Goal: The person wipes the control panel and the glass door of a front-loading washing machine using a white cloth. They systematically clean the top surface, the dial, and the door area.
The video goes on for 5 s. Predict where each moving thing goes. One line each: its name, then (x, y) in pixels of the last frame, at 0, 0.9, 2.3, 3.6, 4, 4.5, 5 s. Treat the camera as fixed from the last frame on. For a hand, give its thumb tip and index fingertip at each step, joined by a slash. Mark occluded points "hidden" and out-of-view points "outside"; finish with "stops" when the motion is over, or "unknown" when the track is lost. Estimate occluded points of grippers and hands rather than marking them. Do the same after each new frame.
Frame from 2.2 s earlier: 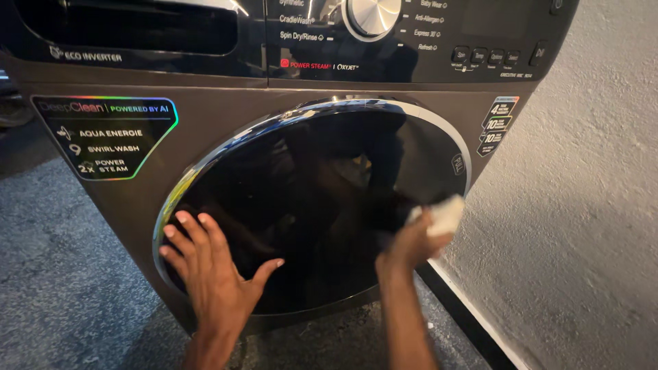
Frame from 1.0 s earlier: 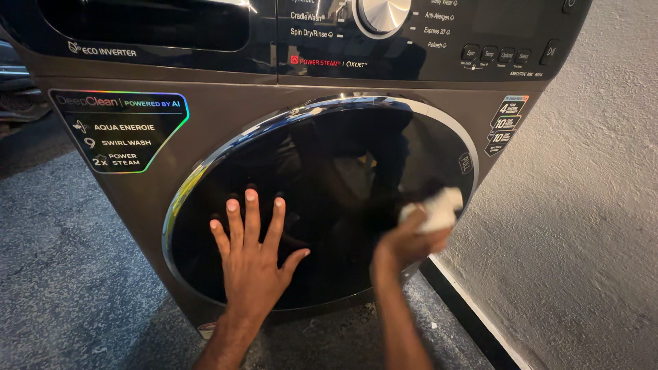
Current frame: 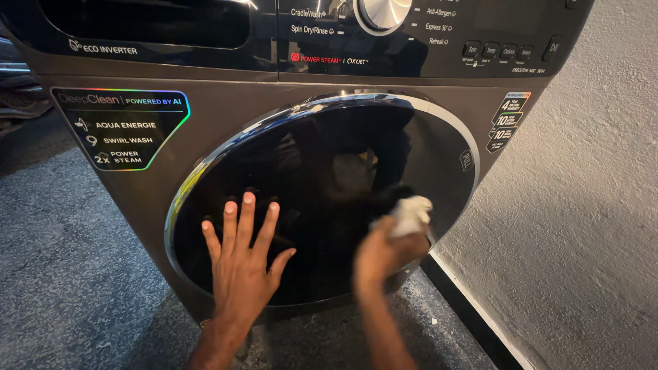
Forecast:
white cloth: (410, 216) (372, 171) (277, 172) (447, 229) (443, 238) (444, 224) (445, 209)
left hand: (293, 255)/(272, 206) (281, 260)/(202, 213) (251, 249)/(155, 227) (294, 272)/(244, 223) (303, 271)/(266, 229) (309, 277)/(312, 235) (312, 282)/(312, 234)
right hand: (382, 214)/(403, 205) (344, 199)/(363, 178) (269, 205)/(274, 183) (448, 207)/(453, 209) (445, 220)/(447, 224) (439, 220)/(441, 226) (432, 216)/(445, 221)

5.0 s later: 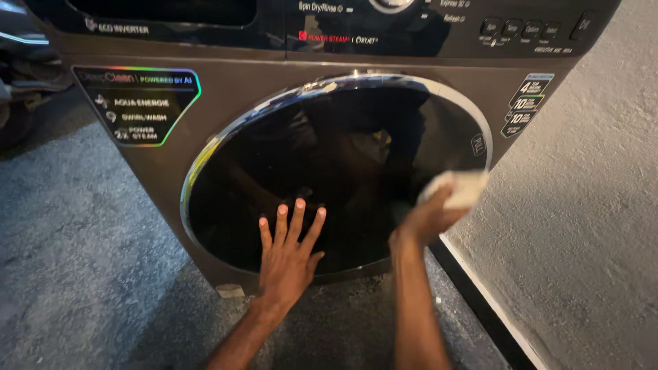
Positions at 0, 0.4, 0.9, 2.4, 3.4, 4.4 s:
white cloth: (460, 189) (431, 226) (431, 221) (389, 235) (330, 252) (247, 189)
left hand: (321, 253)/(322, 208) (321, 253)/(321, 209) (321, 256)/(321, 212) (307, 244)/(321, 210) (298, 247)/(284, 203) (189, 220)/(182, 200)
right hand: (446, 195)/(459, 201) (429, 214)/(424, 223) (416, 207)/(422, 215) (387, 225)/(385, 227) (320, 244)/(343, 240) (263, 221)/(256, 195)

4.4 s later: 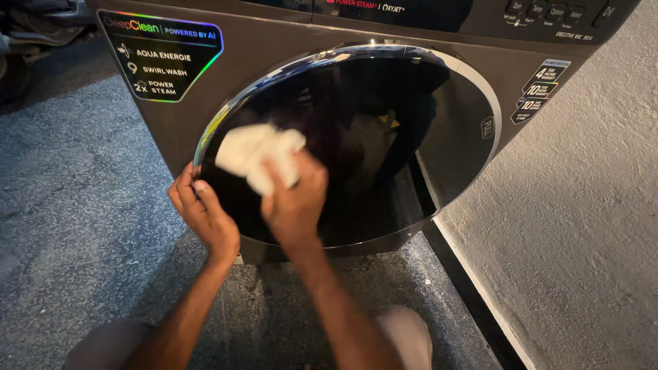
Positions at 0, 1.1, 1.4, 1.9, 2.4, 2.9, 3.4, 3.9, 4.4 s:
white cloth: (259, 155) (233, 214) (258, 248) (388, 230) (419, 193) (439, 169) (395, 114) (289, 45) (243, 66)
left hand: (200, 182)/(193, 163) (162, 188)/(198, 181) (205, 219)/(219, 212) (215, 225)/(256, 238) (217, 222)/(259, 237) (223, 205)/(216, 221) (275, 183)/(200, 157) (272, 167)/(208, 138) (271, 171)/(210, 141)
right hand: (273, 189)/(268, 161) (249, 233)/(235, 220) (269, 260)/(260, 251) (372, 231)/(377, 233) (394, 199)/(406, 200) (411, 173)/(422, 173) (371, 134)/(383, 117) (290, 60)/(301, 43) (256, 85)/(269, 66)

